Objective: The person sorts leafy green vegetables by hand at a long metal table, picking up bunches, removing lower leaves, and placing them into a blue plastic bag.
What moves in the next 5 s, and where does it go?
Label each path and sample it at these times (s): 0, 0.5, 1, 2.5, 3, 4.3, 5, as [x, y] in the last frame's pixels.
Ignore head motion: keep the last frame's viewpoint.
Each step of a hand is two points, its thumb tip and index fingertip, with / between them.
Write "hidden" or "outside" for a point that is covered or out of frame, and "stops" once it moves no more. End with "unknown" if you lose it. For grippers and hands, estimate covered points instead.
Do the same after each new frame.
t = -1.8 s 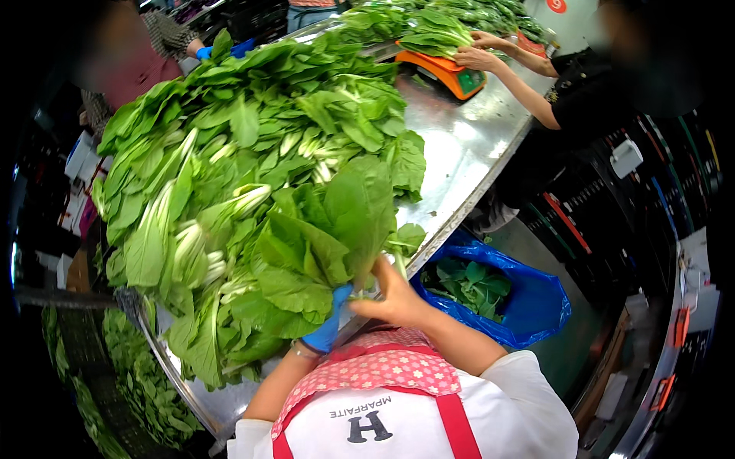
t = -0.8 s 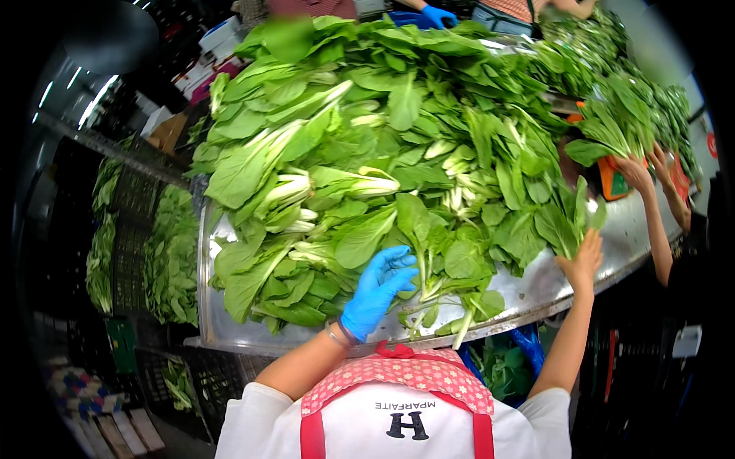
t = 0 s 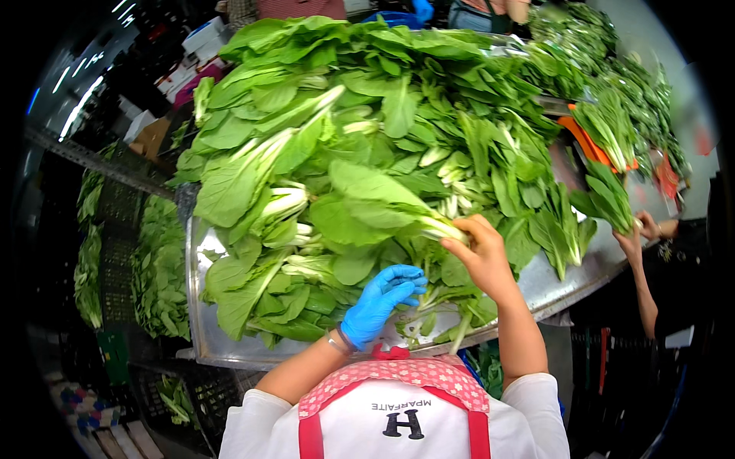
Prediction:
bunch of leafy greens: [385, 209] [437, 238] [418, 251] [330, 260] [239, 283] [262, 289] [287, 283]
left hand: [410, 286]/[418, 273] [436, 323]/[440, 303] [415, 318]/[416, 304] [397, 313]/[395, 293] [295, 261]/[292, 244] [366, 329]/[367, 299] [351, 315]/[366, 288]
right hand: [444, 244]/[451, 229] [456, 316]/[461, 299] [415, 335]/[426, 331] [529, 355]/[518, 346] [314, 220]/[316, 193] [385, 312]/[398, 297] [468, 299]/[482, 288]

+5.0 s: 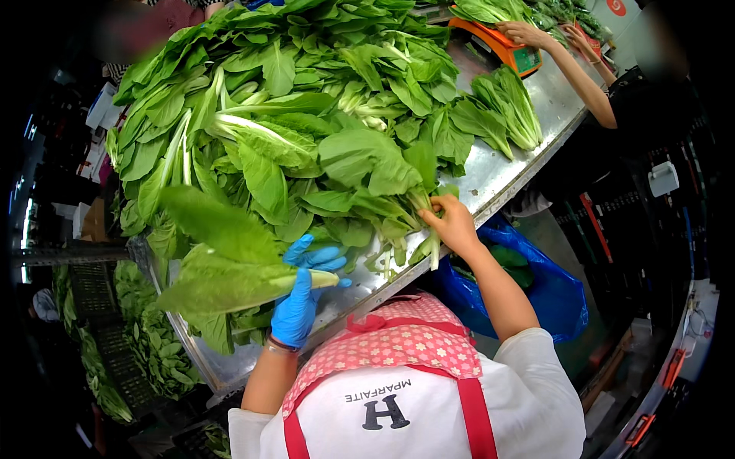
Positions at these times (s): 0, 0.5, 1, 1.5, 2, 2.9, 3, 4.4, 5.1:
bunch of leafy greens: [235, 264] [255, 267] [246, 256] [264, 235] [327, 200] [325, 189] [319, 190] [285, 199] [310, 222]
left hand: [307, 267]/[313, 239] [332, 277]/[337, 256] [323, 248]/[323, 232] [367, 237]/[359, 207] [363, 249]/[351, 227] [346, 241]/[335, 225] [343, 241]/[332, 224] [342, 249]/[338, 234] [354, 277]/[361, 257]
right hand: [425, 211]/[434, 196] [463, 196]/[454, 199] [457, 183]/[446, 186] [393, 218]/[395, 202] [373, 255]/[375, 242] [364, 260]/[356, 244] [362, 262]/[353, 246] [523, 263]/[503, 258] [373, 279]/[375, 272]

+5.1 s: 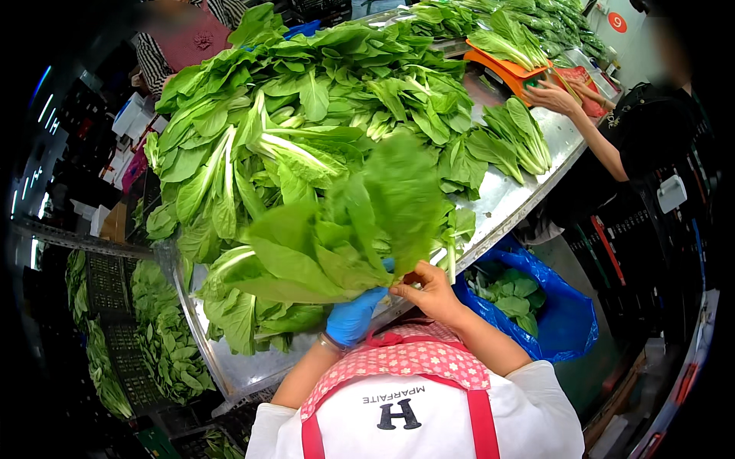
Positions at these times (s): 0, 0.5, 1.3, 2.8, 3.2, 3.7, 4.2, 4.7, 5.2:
bunch of leafy greens: [339, 235] [274, 244] [288, 254] [222, 293] [219, 290] [266, 246] [284, 243] [319, 233] [343, 211]
white-stemmed bok choy plant: [304, 153] [304, 153] [304, 153] [295, 156] [346, 133] [423, 186] [439, 165] [410, 175] [395, 179]
left hand: [377, 287]/[384, 270] [341, 264]/[334, 236] [369, 276]/[368, 256] [269, 294]/[276, 275] [273, 291]/[279, 276] [321, 260]/[334, 246] [344, 260]/[357, 248] [386, 245]/[394, 231] [387, 259]/[388, 242]
right hand: [395, 289]/[396, 283] [505, 255]/[494, 252] [459, 226]/[447, 217] [299, 179]/[307, 124] [409, 114]/[364, 99] [461, 203]/[466, 196] [468, 214]/[462, 213] [433, 241]/[432, 231] [401, 266]/[413, 253]

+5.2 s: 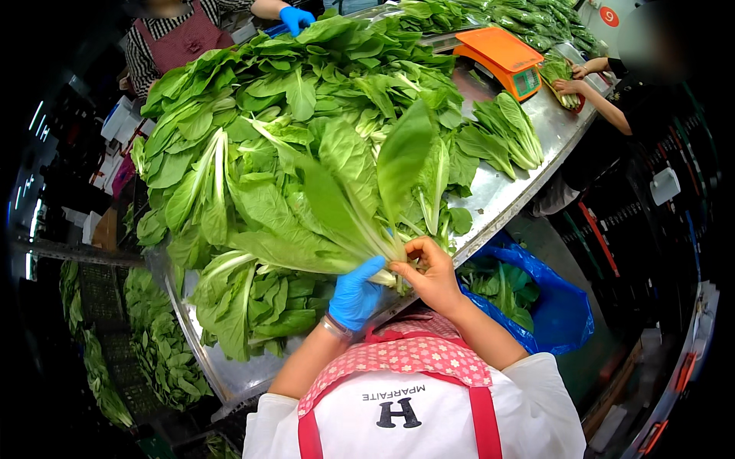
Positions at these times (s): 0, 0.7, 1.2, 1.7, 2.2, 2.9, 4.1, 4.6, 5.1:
bunch of leafy greens: [333, 212] [327, 222] [459, 212] [472, 194] [557, 147] [530, 122] stops
bunch of leafy greens: hidden [432, 182] [432, 182] [432, 182] [432, 182] [432, 182] [428, 174] [457, 144] [296, 245]
left hand: [378, 260]/[379, 242] [385, 263]/[380, 240] [416, 274]/[404, 231] [420, 268]/[422, 245] [441, 277]/[450, 261] [441, 279]/[443, 284] [421, 270]/[428, 273] [427, 270]/[433, 265] [351, 252]/[359, 238]
right hand: [393, 267]/[405, 253] [517, 272]/[509, 276] [415, 252]/[429, 226] [477, 217]/[449, 203] [538, 170]/[545, 160] [523, 143]/[531, 136] [458, 205]/[462, 192] [503, 197]/[489, 201] [428, 253]/[442, 218]

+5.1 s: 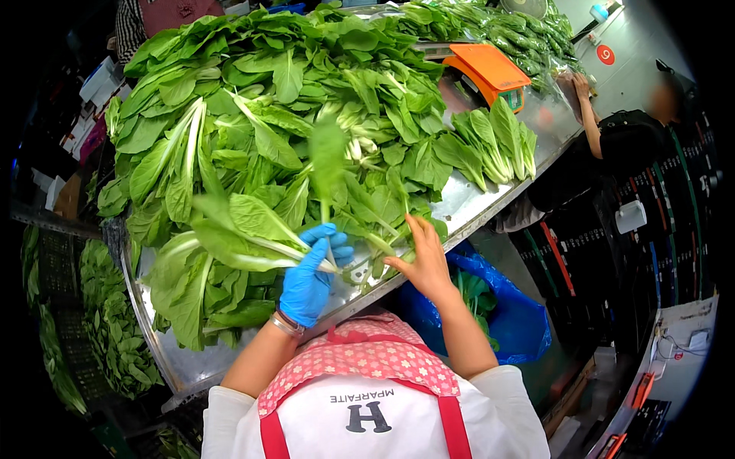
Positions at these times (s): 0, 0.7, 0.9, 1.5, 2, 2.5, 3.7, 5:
bunch of leafy greens: [264, 229] [233, 244] [249, 244] [287, 246] [262, 223] [265, 232] [218, 223] [255, 211]
left hand: [319, 243]/[328, 230] [286, 257]/[298, 280] [299, 258]/[320, 271] [336, 261]/[344, 238] [305, 256]/[308, 233] [307, 255]/[316, 253] [285, 244]/[274, 231] [303, 255]/[303, 230]
right hand: [394, 253]/[412, 220] [409, 213]/[409, 200] [426, 205]/[427, 199] [407, 229]/[399, 222] [393, 245]/[403, 237] [434, 213]/[436, 202] [369, 268]/[366, 246] [420, 233]/[396, 219]

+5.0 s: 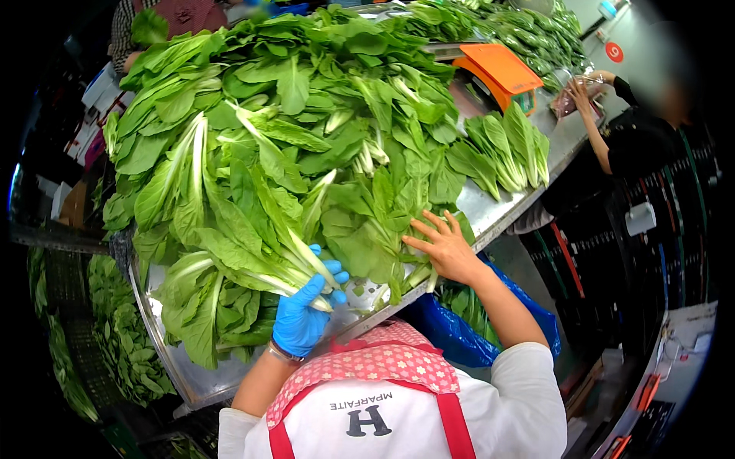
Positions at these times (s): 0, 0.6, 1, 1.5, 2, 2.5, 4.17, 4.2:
bunch of leafy greens: [264, 235] [282, 262] [296, 257] [321, 238] [298, 234] [283, 249] [298, 245] [294, 244]
left hand: [316, 279]/[314, 250] [344, 294]/[338, 280] [361, 280]/[359, 266] [359, 278]/[362, 268] [350, 286]/[347, 269] [345, 290]/[345, 280] [341, 281]/[345, 266] [338, 282]/[343, 266]
right hand: [433, 247]/[409, 234] [394, 243]/[401, 241] [418, 245]/[417, 244] [383, 300]/[389, 297] [361, 279]/[367, 274] [357, 279]/[359, 268] [417, 235]/[419, 226] [417, 235]/[419, 228]

